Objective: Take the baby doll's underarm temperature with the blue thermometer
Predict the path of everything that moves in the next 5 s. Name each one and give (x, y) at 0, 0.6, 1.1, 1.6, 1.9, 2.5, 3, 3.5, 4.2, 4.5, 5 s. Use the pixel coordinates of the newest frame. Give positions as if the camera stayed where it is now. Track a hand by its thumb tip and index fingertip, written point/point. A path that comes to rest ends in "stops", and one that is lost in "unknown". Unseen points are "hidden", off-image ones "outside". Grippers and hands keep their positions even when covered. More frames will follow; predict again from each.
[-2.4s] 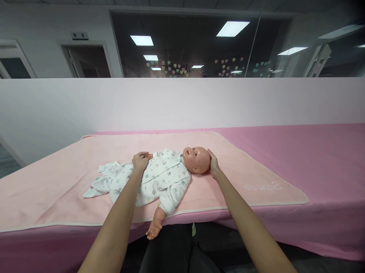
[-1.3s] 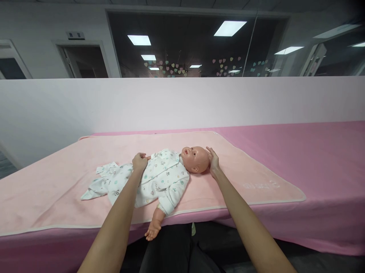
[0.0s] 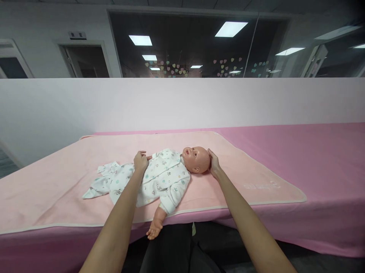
right hand: (208, 148)/(196, 151) (211, 148)/(206, 147) (212, 147)/(206, 147) (212, 148)/(203, 148) (208, 149)/(198, 151) (209, 149)/(201, 150) (211, 148)/(204, 149) (208, 148)/(196, 151) (213, 148)/(209, 147) (207, 149)/(196, 151) (211, 148)/(206, 148)

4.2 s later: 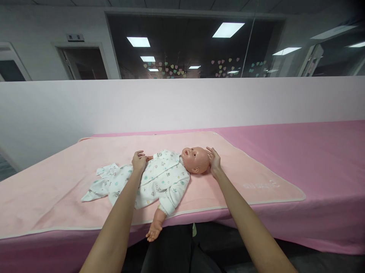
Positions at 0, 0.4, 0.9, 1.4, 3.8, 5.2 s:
blue-capped thermometer: hidden hidden hidden hidden (182, 135) (207, 181)
right hand: (212, 148)/(208, 148) (206, 149)/(195, 151) (210, 148)/(205, 149) (207, 149)/(195, 152) (186, 140)/(181, 138) (218, 178)/(219, 179)

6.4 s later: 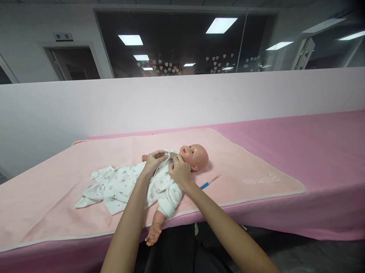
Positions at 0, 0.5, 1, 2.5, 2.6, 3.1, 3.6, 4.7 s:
left hand: (170, 157)/(168, 153) (170, 156)/(168, 153) (171, 159)/(173, 155) (169, 160)/(171, 158) (169, 160)/(171, 157) (167, 161)/(171, 154) (162, 156)/(164, 157) (158, 174)/(160, 169)
right hand: (174, 163)/(171, 161) (175, 163)/(171, 159) (174, 162)/(168, 159) (174, 161)/(168, 159) (173, 162)/(168, 158) (173, 161)/(170, 157) (175, 159)/(172, 157) (164, 169)/(161, 170)

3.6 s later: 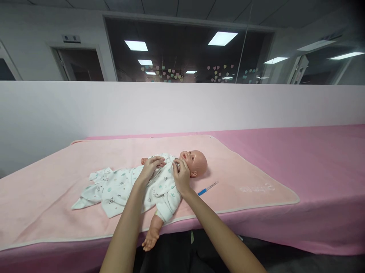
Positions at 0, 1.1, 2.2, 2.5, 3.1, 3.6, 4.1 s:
left hand: (163, 160)/(165, 161) (158, 178)/(160, 173) (157, 179)/(160, 177) (160, 177)/(162, 174) (144, 183)/(149, 177) (142, 179)/(147, 175) (143, 179)/(150, 180)
right hand: (175, 164)/(173, 162) (164, 174)/(161, 174) (164, 173)/(160, 173) (166, 173)/(161, 172) (170, 170)/(164, 168) (153, 184)/(150, 183) (153, 183)/(151, 181)

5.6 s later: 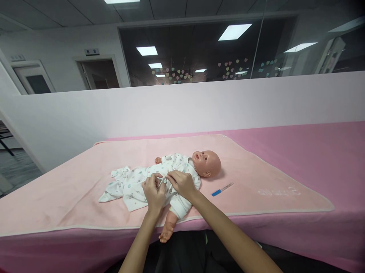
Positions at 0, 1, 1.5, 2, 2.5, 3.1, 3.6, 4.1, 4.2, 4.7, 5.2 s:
blue-capped thermometer: (222, 190) (222, 190) (221, 189) (228, 189) (226, 187) (204, 151) (212, 143) (209, 152) (201, 156) (214, 171) (215, 189)
left hand: (161, 183)/(162, 179) (163, 179)/(164, 179) (153, 177)/(153, 173) (151, 179)/(153, 175) (150, 180)/(153, 176) (153, 180)/(156, 177) (153, 180)/(157, 177) (154, 180)/(157, 178) (154, 180)/(157, 178) (158, 184)/(156, 178) (175, 164)/(175, 160)
right hand: (168, 177)/(169, 177) (189, 166)/(185, 164) (236, 186)/(231, 184) (233, 173)/(233, 177) (226, 173)/(239, 184) (208, 154)/(220, 165) (209, 149)/(219, 160) (208, 150)/(220, 160) (209, 150)/(222, 160) (220, 159)/(230, 171) (224, 178)/(227, 186)

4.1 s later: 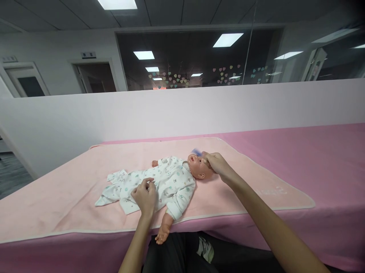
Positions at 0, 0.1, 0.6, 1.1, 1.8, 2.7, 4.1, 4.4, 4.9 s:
blue-capped thermometer: (201, 155) (195, 160) (206, 173) (209, 191) stops
left hand: (150, 183)/(154, 181) (150, 183)/(154, 181) (155, 187)/(153, 181) (171, 167)/(171, 163) (175, 169)/(178, 170) (176, 170)/(175, 171) (168, 177)/(167, 173) (161, 178)/(163, 176) (161, 184)/(161, 182)
right hand: (201, 154)/(213, 163) (202, 153)/(214, 163) (213, 162)/(222, 173) (218, 180)/(221, 188) (180, 172)/(172, 163) (182, 169)/(181, 166) (173, 174)/(170, 174) (175, 173)/(172, 173) (174, 180)/(167, 175)

